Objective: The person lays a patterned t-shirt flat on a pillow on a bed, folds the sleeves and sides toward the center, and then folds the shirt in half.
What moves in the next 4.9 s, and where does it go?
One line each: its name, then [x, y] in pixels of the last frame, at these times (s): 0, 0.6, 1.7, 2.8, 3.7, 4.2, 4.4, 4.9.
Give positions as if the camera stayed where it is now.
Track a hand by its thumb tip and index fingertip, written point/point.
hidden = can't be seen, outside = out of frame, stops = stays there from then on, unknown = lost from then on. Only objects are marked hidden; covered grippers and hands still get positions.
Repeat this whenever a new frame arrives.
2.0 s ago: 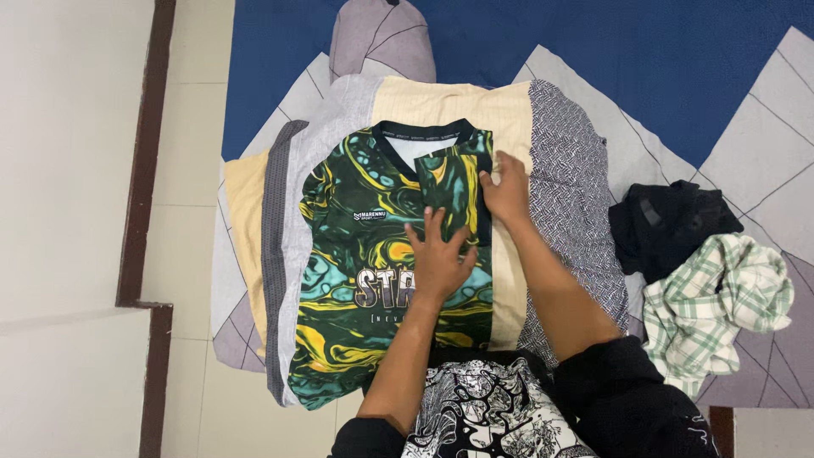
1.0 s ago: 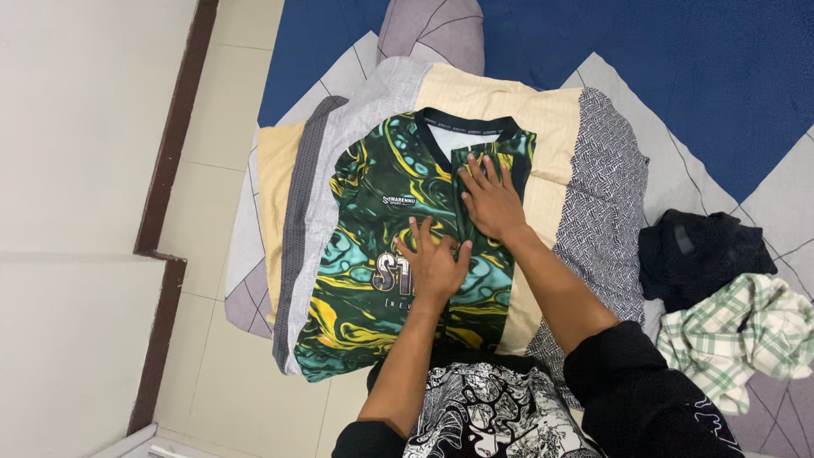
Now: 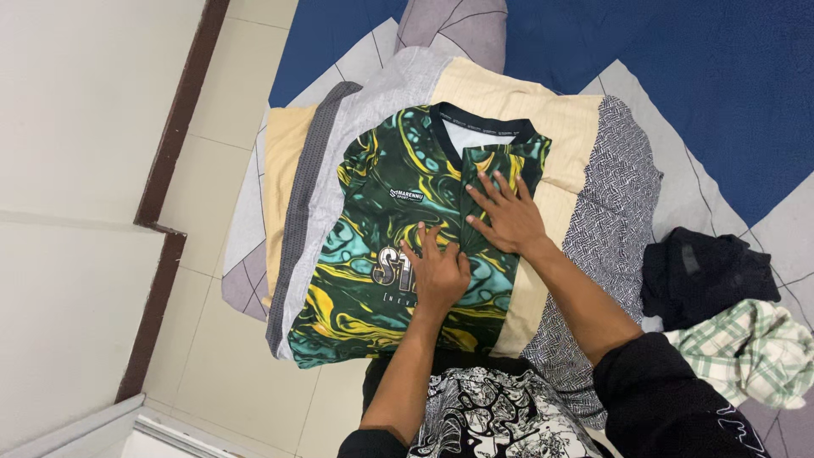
green and yellow patterned t-shirt: [421, 244] [418, 242] [420, 237] [510, 252] [500, 271] [507, 253] [515, 248] [518, 249]
left hand: [461, 255]/[454, 249] [458, 253]/[452, 252] [465, 279]/[445, 265] [433, 343]/[402, 327] [399, 351]/[392, 347] [380, 336]/[375, 329] [380, 331]/[378, 330] [390, 348]/[385, 346]
right hand: [469, 222]/[470, 188] [483, 177]/[477, 148] [476, 229]/[477, 195] [431, 324]/[416, 295] [416, 321]/[405, 311] [412, 266]/[403, 259] [412, 259]/[408, 249] [413, 248]/[414, 240]

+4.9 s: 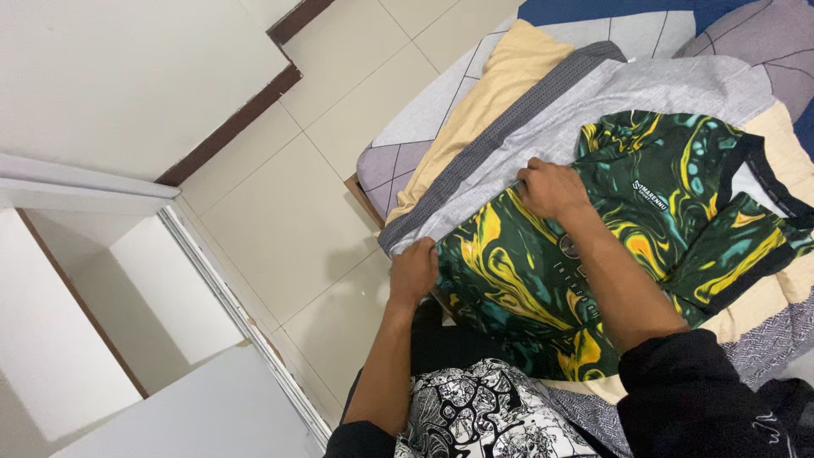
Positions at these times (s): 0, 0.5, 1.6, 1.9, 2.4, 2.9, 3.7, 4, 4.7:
green and yellow patterned t-shirt: [617, 248] [605, 257] [591, 237] [593, 232] [592, 253] [582, 263] [585, 268] [589, 261] [592, 259]
left hand: [437, 250]/[432, 246] [415, 275]/[412, 268] [444, 310]/[446, 296] [454, 310]/[453, 288] [468, 267]/[460, 256] [474, 264]/[465, 254] [469, 264]/[464, 256] [466, 279]/[454, 265] [465, 272]/[457, 264]
right hand: [521, 187]/[522, 181] [543, 188]/[545, 175] [571, 255]/[595, 234] [555, 254]/[584, 231] [526, 265]/[545, 248] [511, 262]/[534, 245] [510, 256]/[527, 238] [513, 277]/[541, 266] [498, 301]/[508, 304]

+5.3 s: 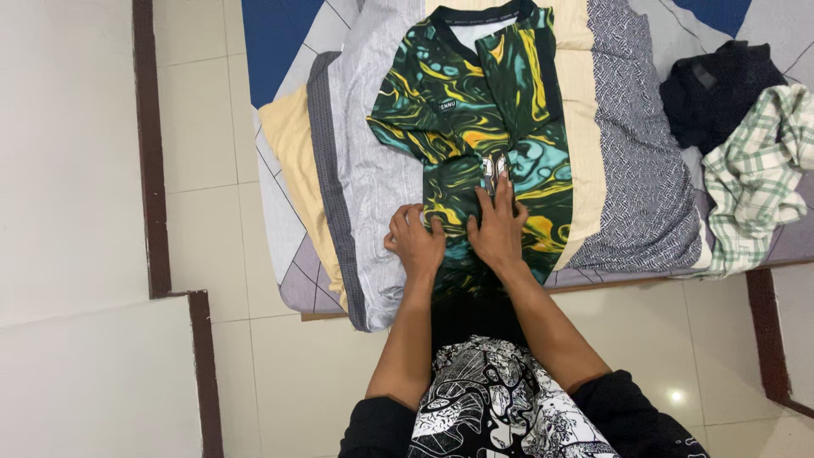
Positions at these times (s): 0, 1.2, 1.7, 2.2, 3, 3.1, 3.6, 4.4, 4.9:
green and yellow patterned t-shirt: [493, 155] [517, 183] [518, 176] [504, 176] [527, 160] [526, 157] [521, 138] [504, 140] [478, 144]
left hand: [435, 221]/[422, 208] [436, 200]/[414, 185] [436, 163]/[408, 130] [493, 129]/[486, 82] [439, 109]/[436, 99] [434, 105]/[429, 88] [434, 68]/[430, 59] [434, 79]/[423, 56] [511, 126]/[495, 105]
right hand: [472, 220]/[480, 187] [459, 199]/[462, 191] [484, 170]/[485, 164] [504, 167]/[510, 156] [483, 106]/[482, 93] [482, 94]/[480, 79] [496, 49]/[491, 41] [494, 59]/[488, 51] [499, 66]/[504, 41]

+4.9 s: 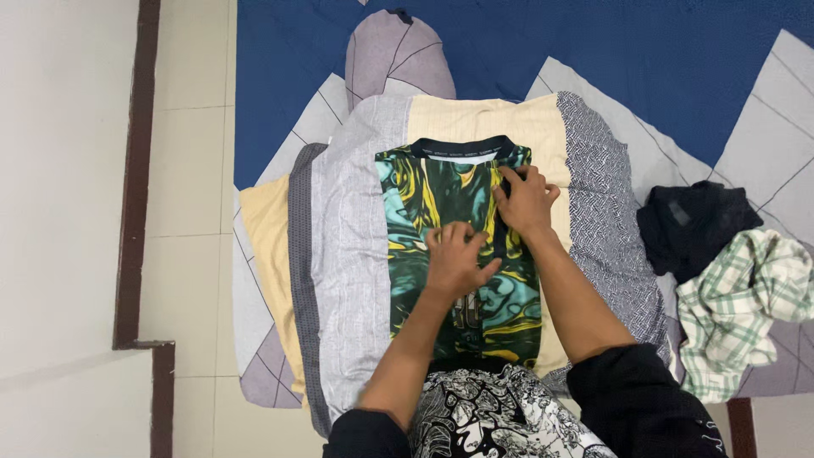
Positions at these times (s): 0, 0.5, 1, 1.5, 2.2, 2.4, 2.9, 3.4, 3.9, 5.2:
green and yellow patterned t-shirt: [462, 267] [462, 267] [472, 274] [485, 274] [487, 266] [482, 262] [482, 273] [468, 286] [457, 274] [447, 285]
left hand: [496, 263]/[484, 238] [492, 254]/[490, 252] [480, 257]/[489, 239] [461, 247]/[450, 248] [427, 245]/[404, 220] [427, 242]/[418, 225] [455, 266]/[461, 255] [428, 283]/[419, 251] [401, 293]/[387, 266] [381, 382]/[367, 385]
right hand: [496, 192]/[504, 170] [511, 181]/[522, 179] [516, 174]/[507, 174] [479, 159]/[472, 163] [441, 175]/[443, 154] [458, 177]/[456, 164] [476, 179]/[481, 175] [448, 227]/[466, 204] [437, 273]/[447, 269] [493, 366]/[518, 358]

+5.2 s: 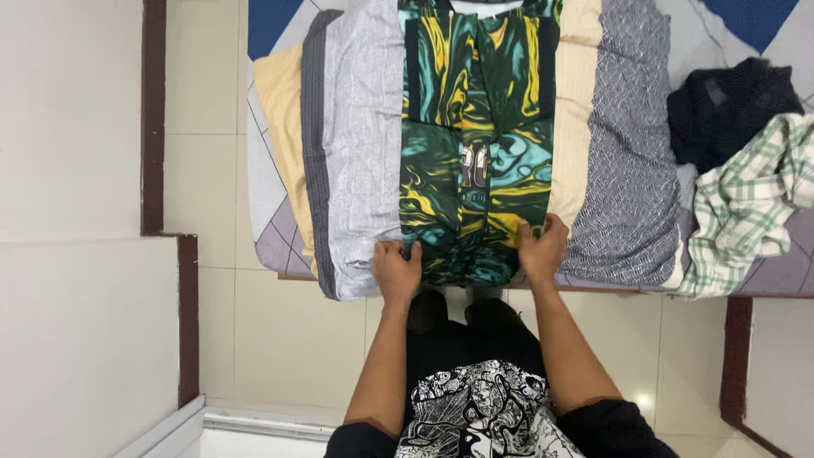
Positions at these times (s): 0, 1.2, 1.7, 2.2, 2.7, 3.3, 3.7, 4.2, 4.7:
green and yellow patterned t-shirt: [474, 146] [495, 167] [508, 185] [504, 210] [512, 221] [532, 192] [530, 162] [526, 149] [519, 138]
left hand: [418, 244]/[405, 249] [444, 298]/[441, 296] [449, 336]/[444, 332] [445, 355]/[439, 346] [449, 354]/[436, 336] [458, 294]/[450, 287] [459, 248]/[455, 240] [456, 219]/[451, 211] [453, 185]/[451, 179]
right hand: [524, 225]/[549, 215] [536, 290]/[533, 284] [548, 326]/[540, 324] [549, 352]/[555, 348] [561, 354]/[572, 342] [582, 291]/[583, 282] [580, 246]/[577, 233] [581, 223]/[577, 210] [578, 192]/[577, 179]

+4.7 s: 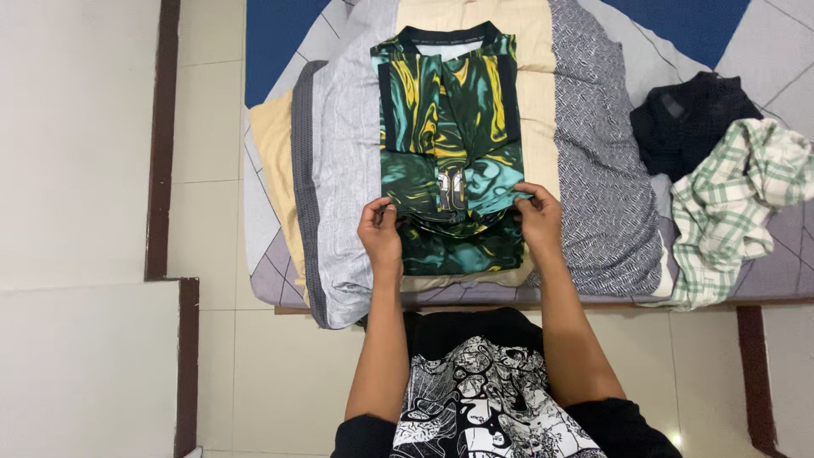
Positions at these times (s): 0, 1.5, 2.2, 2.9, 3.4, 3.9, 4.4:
green and yellow patterned t-shirt: [450, 155] [441, 167] [446, 173] [458, 180] [451, 176] [451, 180] [440, 182]
left hand: [392, 206]/[390, 200] [383, 261]/[369, 260] [383, 281]/[379, 285] [433, 244]/[423, 227] [448, 228]/[444, 200] [436, 232]/[426, 205] [401, 238]/[386, 213]
right hand: [518, 201]/[514, 189] [511, 238]/[522, 229] [522, 273]/[528, 277] [484, 247]/[491, 225] [462, 230]/[456, 204] [477, 230]/[476, 203] [499, 217]/[497, 191]

